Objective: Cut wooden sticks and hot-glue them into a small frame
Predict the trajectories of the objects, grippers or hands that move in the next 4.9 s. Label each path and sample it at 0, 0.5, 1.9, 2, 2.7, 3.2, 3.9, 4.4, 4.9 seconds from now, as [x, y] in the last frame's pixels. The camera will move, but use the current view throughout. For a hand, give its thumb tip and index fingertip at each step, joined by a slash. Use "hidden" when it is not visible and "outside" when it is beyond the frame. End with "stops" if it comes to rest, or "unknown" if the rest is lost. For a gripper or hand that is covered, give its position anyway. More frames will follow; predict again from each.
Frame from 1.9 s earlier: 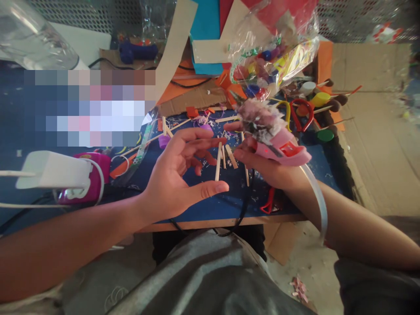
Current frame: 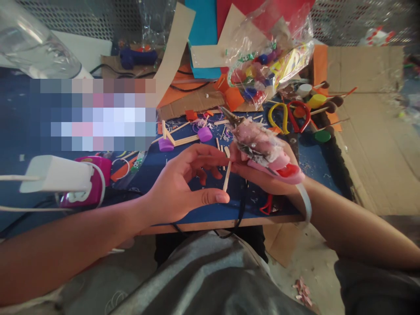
pink hot glue gun: [264, 149] [257, 156] [266, 146] [266, 147] [271, 146] [264, 145] [265, 148] stops
left hand: [231, 203]/[221, 158] [231, 208]/[223, 159] [232, 199]/[217, 151] [230, 198]/[217, 150] [227, 199]/[223, 160] [229, 195]/[217, 153] [230, 199]/[220, 158] [231, 200]/[221, 157] [233, 200]/[222, 157]

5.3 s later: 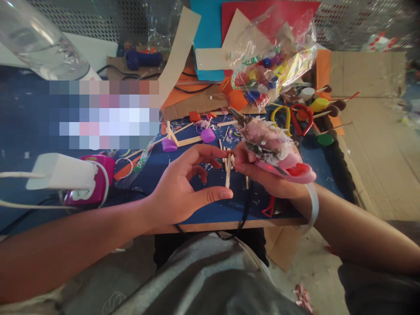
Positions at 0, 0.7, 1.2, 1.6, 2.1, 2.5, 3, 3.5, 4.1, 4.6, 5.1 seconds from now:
flat wooden stick: [228, 171] [227, 170] [226, 169] [225, 167] [224, 163] [222, 161] [221, 158] [219, 156] [218, 154] [216, 152] [215, 150]
left hand: [234, 201]/[224, 158] [236, 199]/[223, 157] [229, 192]/[222, 157] [229, 190]/[222, 156] [229, 187]/[220, 155] [229, 183]/[218, 154] [230, 181]/[217, 154] [229, 179]/[215, 153] [226, 176]/[213, 152] [226, 175]/[213, 152] [223, 172]/[212, 152]
right hand: [229, 172]/[241, 167] [230, 173]/[239, 166] [230, 171]/[239, 169] [229, 173]/[241, 169] [230, 173]/[250, 171] [230, 174]/[245, 172] [229, 177]/[254, 169] [230, 177]/[252, 172] stops

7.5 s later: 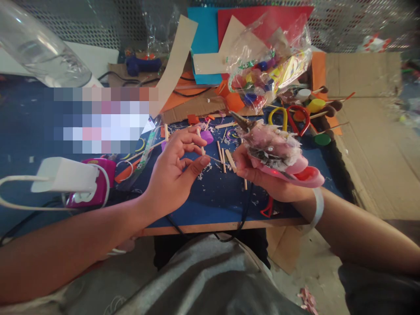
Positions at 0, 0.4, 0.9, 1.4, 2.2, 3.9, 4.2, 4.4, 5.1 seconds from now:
pink hot glue gun: hidden [282, 149] [286, 149] [284, 145] [278, 148] hidden hidden hidden [270, 176]
flat wooden stick: [201, 142] [201, 141] [200, 140] [201, 141] [206, 146] [205, 159] stops
left hand: [215, 158]/[204, 147] [216, 159]/[204, 145] [216, 157]/[201, 142] [214, 157]/[203, 145] [214, 167]/[212, 151] [213, 201]/[198, 146] [215, 204]/[197, 147] stops

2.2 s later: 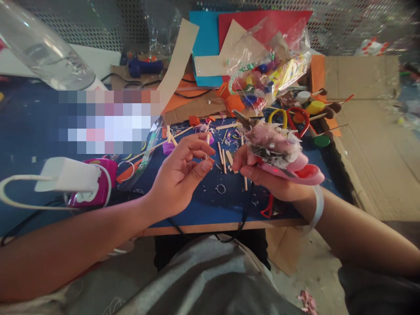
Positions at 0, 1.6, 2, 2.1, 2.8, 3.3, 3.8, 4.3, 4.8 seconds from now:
pink hot glue gun: [278, 149] hidden hidden hidden [270, 177] stops
flat wooden stick: [207, 147] [206, 159] [207, 160] [206, 160] [207, 161] [207, 161] [209, 163] [209, 165] [209, 167]
left hand: [214, 167]/[213, 152] [214, 200]/[199, 146] [216, 203]/[199, 148] [215, 204]/[199, 147] [216, 205]/[200, 149] [214, 211]/[201, 147] [213, 216]/[201, 147] [214, 219]/[203, 150] [214, 216]/[203, 153]

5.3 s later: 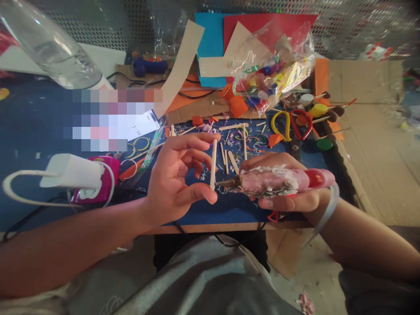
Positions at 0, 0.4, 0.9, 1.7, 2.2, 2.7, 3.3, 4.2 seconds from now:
pink hot glue gun: [276, 180] [277, 182] [277, 179] [278, 176] [278, 175] [279, 173] [279, 170] [280, 166]
flat wooden stick: [213, 164] [214, 165] [214, 166] [215, 169] [215, 169] [215, 170] stops

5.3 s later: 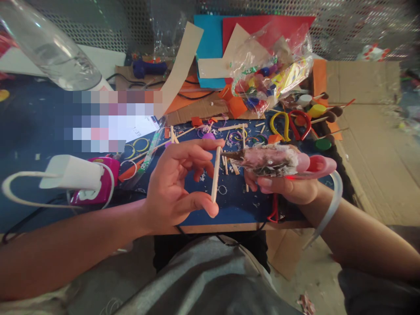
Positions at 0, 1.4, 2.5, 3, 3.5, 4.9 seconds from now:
pink hot glue gun: [280, 161] [279, 166] [280, 159] [281, 160] [282, 161] [282, 170]
left hand: [207, 234]/[204, 157] [215, 216]/[208, 152] [214, 223]/[208, 160] [211, 218]/[211, 162] [211, 216]/[211, 163] [215, 207]/[213, 161]
right hand: [253, 187]/[234, 169] [252, 195]/[237, 186] [256, 185]/[236, 164] [256, 186]/[231, 163] [256, 186]/[236, 172] [256, 197]/[251, 195]

